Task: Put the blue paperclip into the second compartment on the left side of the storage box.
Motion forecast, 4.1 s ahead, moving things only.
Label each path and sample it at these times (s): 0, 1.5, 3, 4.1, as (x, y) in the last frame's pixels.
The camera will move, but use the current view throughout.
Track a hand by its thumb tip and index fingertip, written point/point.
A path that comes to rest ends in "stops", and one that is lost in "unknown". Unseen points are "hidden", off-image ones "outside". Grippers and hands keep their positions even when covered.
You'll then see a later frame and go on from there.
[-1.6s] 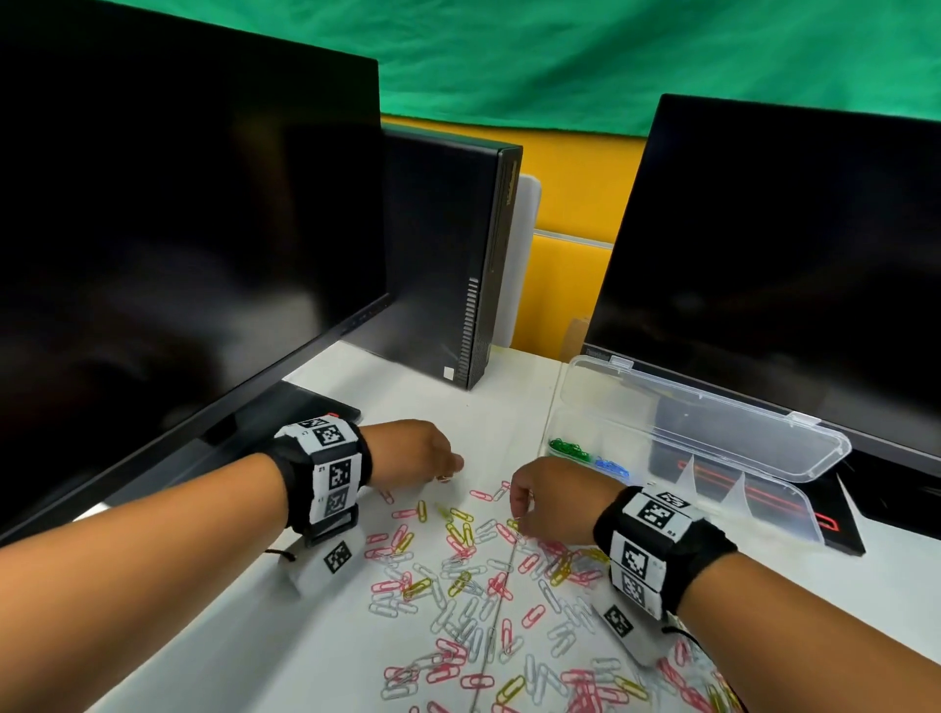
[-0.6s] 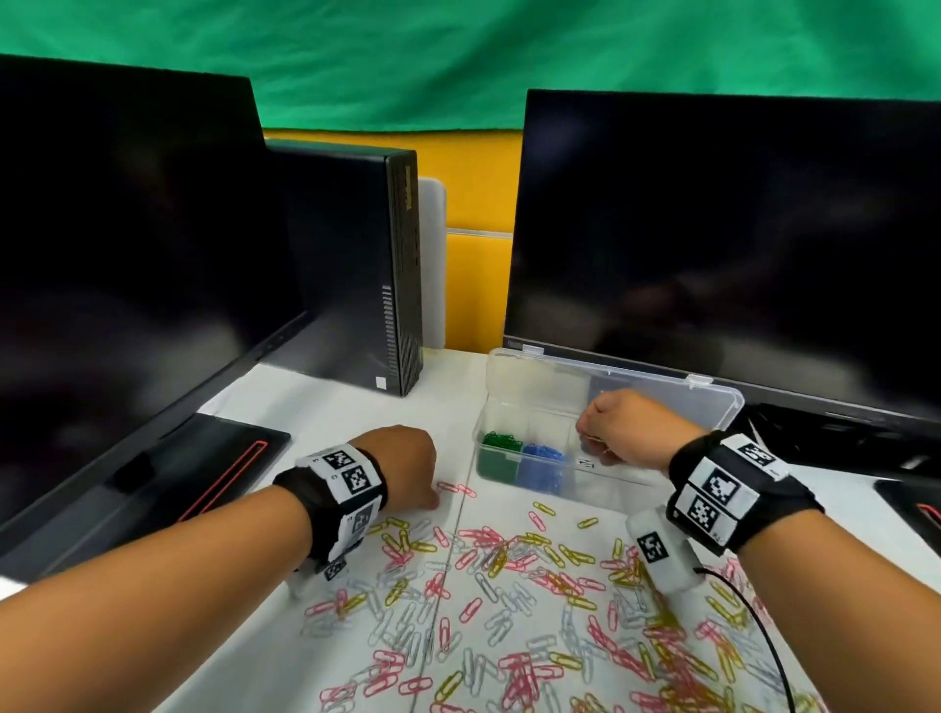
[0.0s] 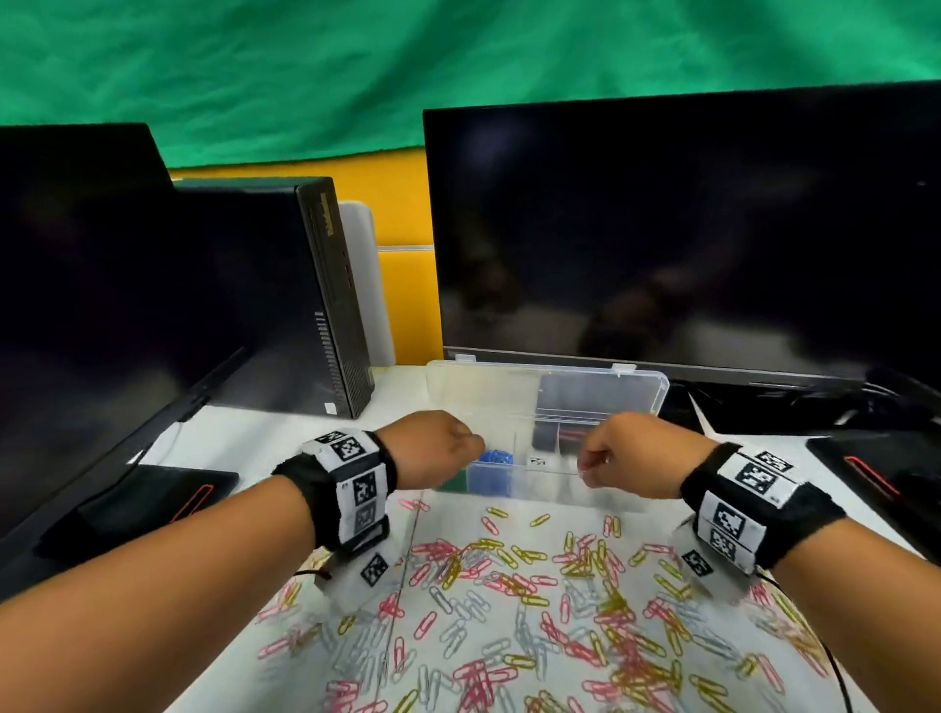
left hand: (472, 439)/(459, 465) (351, 599)/(332, 600) (337, 535)/(338, 550) (343, 552)/(342, 557)
right hand: (583, 478)/(584, 483) (473, 538)/(480, 543) (464, 539)/(480, 532) (460, 524)/(474, 526)

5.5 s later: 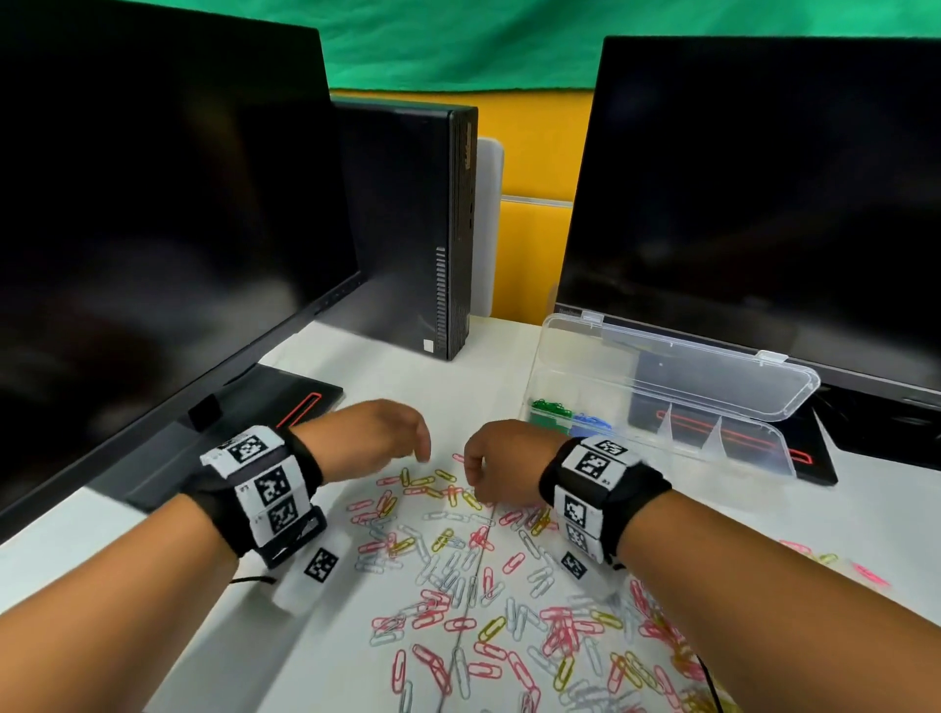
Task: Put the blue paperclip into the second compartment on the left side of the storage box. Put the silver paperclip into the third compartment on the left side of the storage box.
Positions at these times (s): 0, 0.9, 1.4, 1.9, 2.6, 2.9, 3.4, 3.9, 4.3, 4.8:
bunch of silver paperclips: hidden hidden (371, 513) (364, 476) (375, 445) (413, 422) (584, 391) hidden hidden hidden
left hand: (418, 445)/(430, 457) (408, 446)/(380, 459) (388, 521)/(398, 515) (379, 464)/(377, 470) (372, 440)/(382, 447) (431, 412)/(415, 424) (598, 375)/(616, 380) (586, 371)/(602, 367) (356, 507)/(361, 516) (376, 516)/(381, 521)
right hand: (480, 478)/(478, 481) (494, 497)/(514, 493) (491, 462)/(471, 469) (452, 513)/(459, 507) (462, 514)/(466, 507) (470, 531)/(494, 513) (632, 459)/(650, 465) (647, 398)/(634, 394) (536, 513)/(529, 528) (496, 504)/(468, 515)

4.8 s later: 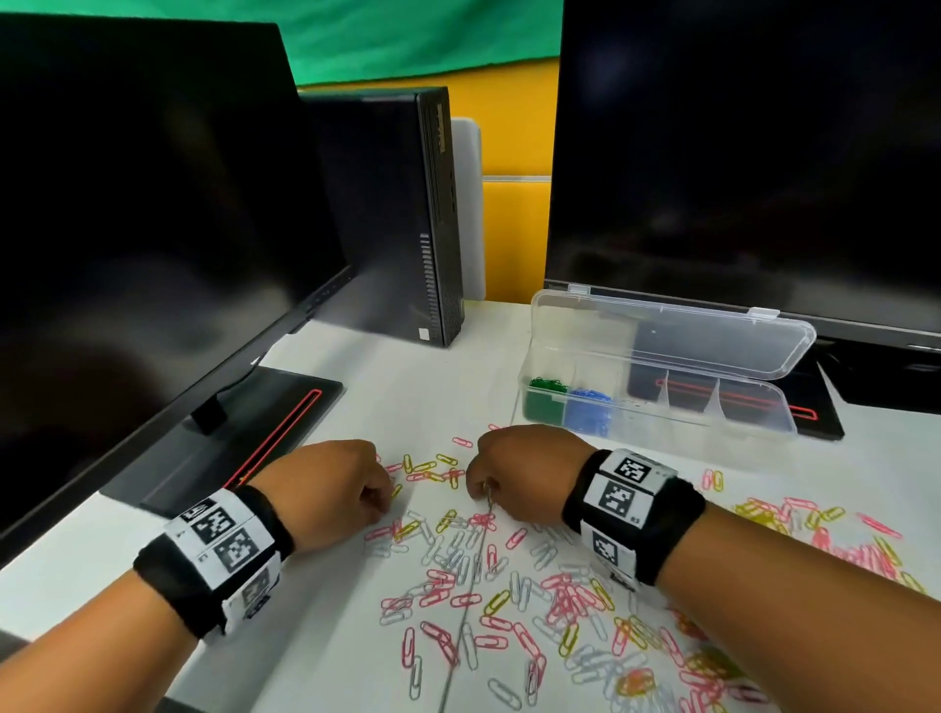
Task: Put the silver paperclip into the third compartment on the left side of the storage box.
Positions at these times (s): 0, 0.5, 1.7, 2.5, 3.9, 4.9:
bunch of silver paperclips: hidden hidden hidden (409, 478) (368, 507) hidden
left hand: (379, 503)/(386, 508) (371, 503)/(376, 519) (426, 512)/(425, 509) (428, 499)/(427, 498) (379, 532)/(379, 530) (392, 527)/(387, 532)
right hand: (496, 483)/(469, 496) (483, 485)/(480, 501) (454, 507)/(471, 495) (463, 484)/(473, 475) (445, 527)/(424, 519) (453, 490)/(471, 506)

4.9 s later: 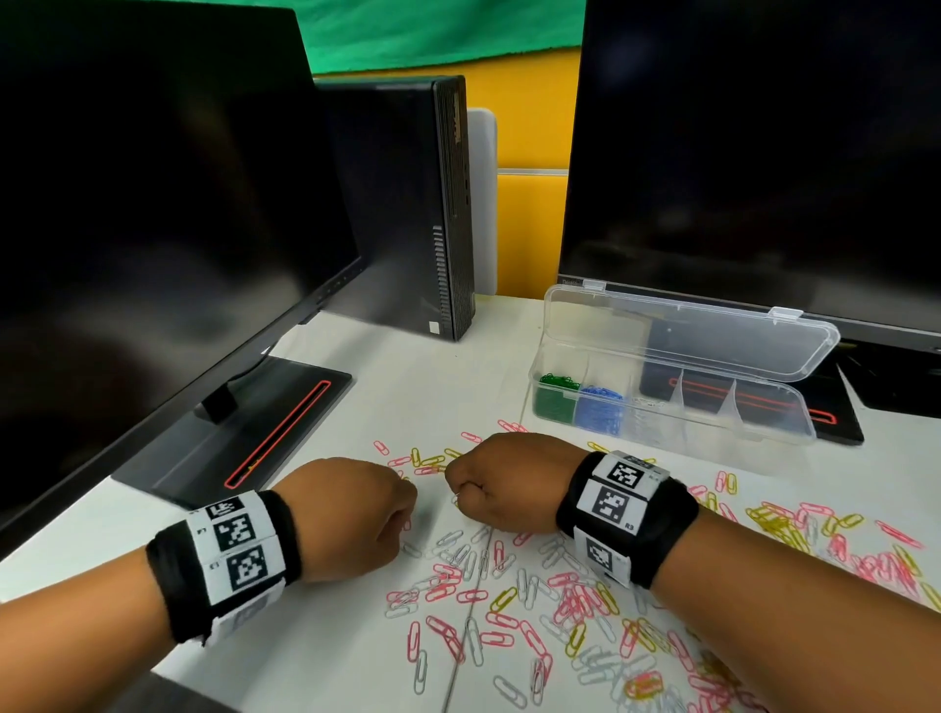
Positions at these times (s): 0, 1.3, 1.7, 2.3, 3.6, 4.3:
bunch of silver paperclips: hidden (515, 402) (651, 369) hidden hidden hidden
left hand: (399, 520)/(394, 525) (534, 384)/(533, 391) (666, 323)/(665, 343) (443, 520)/(443, 524) (452, 524)/(451, 519) (449, 481)/(432, 484)
right hand: (461, 485)/(479, 502) (657, 375)/(667, 390) (718, 359)/(689, 364) (599, 500)/(593, 510) (588, 480)/(573, 484) (563, 518)/(572, 520)

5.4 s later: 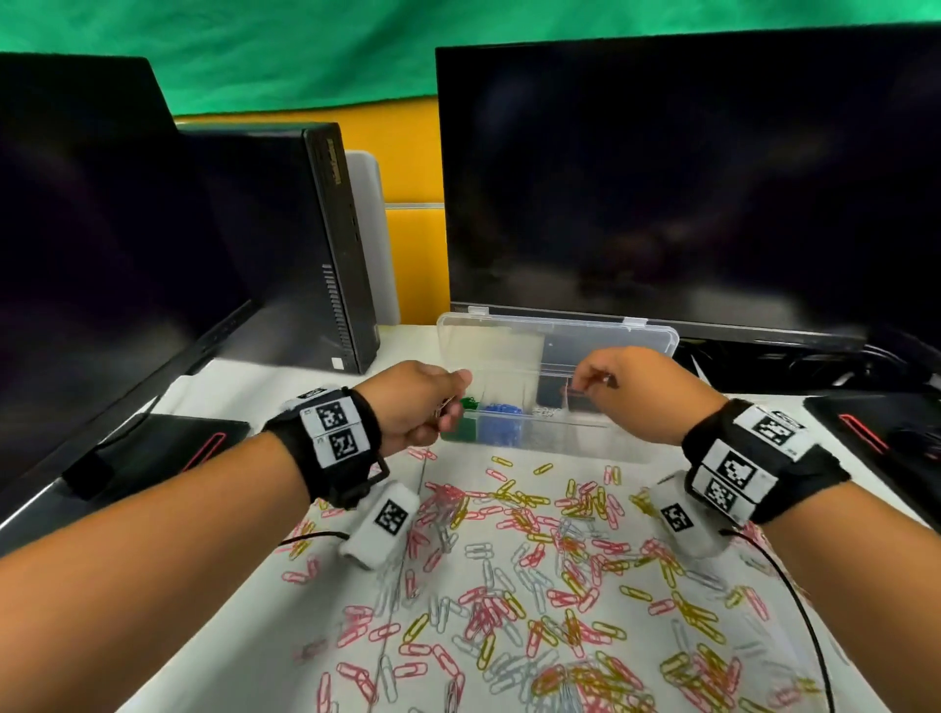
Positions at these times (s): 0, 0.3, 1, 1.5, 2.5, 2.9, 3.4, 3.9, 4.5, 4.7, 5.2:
bunch of silver paperclips: (445, 404) (526, 371) hidden hidden hidden hidden hidden hidden hidden hidden hidden
left hand: (464, 380)/(462, 397) (527, 368)/(547, 358) (352, 472)/(367, 474) (327, 518)/(338, 522) (404, 477)/(429, 469) (410, 475)/(414, 483) (396, 480)/(397, 484) (403, 481)/(396, 481) (411, 488)/(390, 491) (412, 488)/(394, 482) (311, 411)/(323, 421)
right hand: (593, 383)/(572, 392) (638, 473)/(615, 484) (577, 483)/(568, 489) (579, 489)/(576, 493) (581, 471)/(564, 479) (583, 483)/(578, 494) (466, 472)/(444, 472) (465, 470)/(441, 470) (434, 494)/(443, 489) (426, 510)/(443, 498) (500, 406)/(482, 409)

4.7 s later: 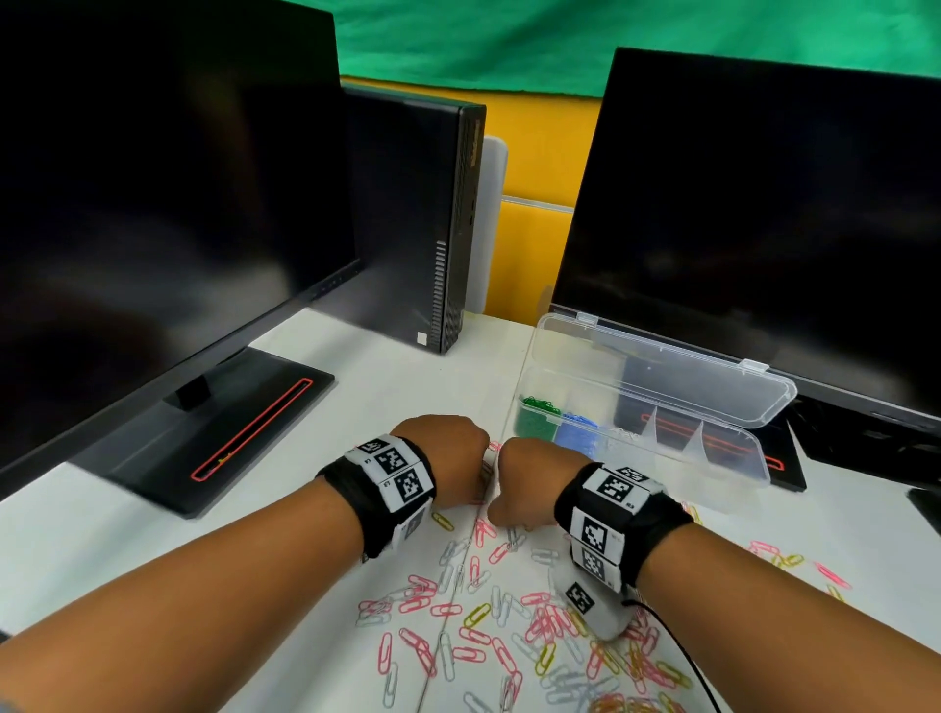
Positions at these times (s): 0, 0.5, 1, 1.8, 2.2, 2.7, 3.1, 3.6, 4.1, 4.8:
bunch of silver paperclips: hidden (603, 438) (520, 526) (568, 496) (595, 480) (612, 447) (623, 425) (634, 403) hidden hidden
left hand: (483, 477)/(465, 467) (414, 380)/(423, 392) (444, 543)/(483, 528) (471, 504)/(464, 512) (455, 490)/(472, 501) (479, 527)/(478, 528) (477, 522)/(467, 524) (480, 523)/(481, 519) (550, 458)/(516, 474) (632, 413)/(665, 402)
right hand: (497, 503)/(520, 495) (597, 419)/(580, 418) (515, 524)/(496, 526) (520, 526)/(530, 522) (600, 502)/(568, 477) (534, 542)/(545, 537) (564, 531)/(586, 531) (626, 413)/(624, 407) (664, 533)/(642, 545) (672, 516)/(679, 513)

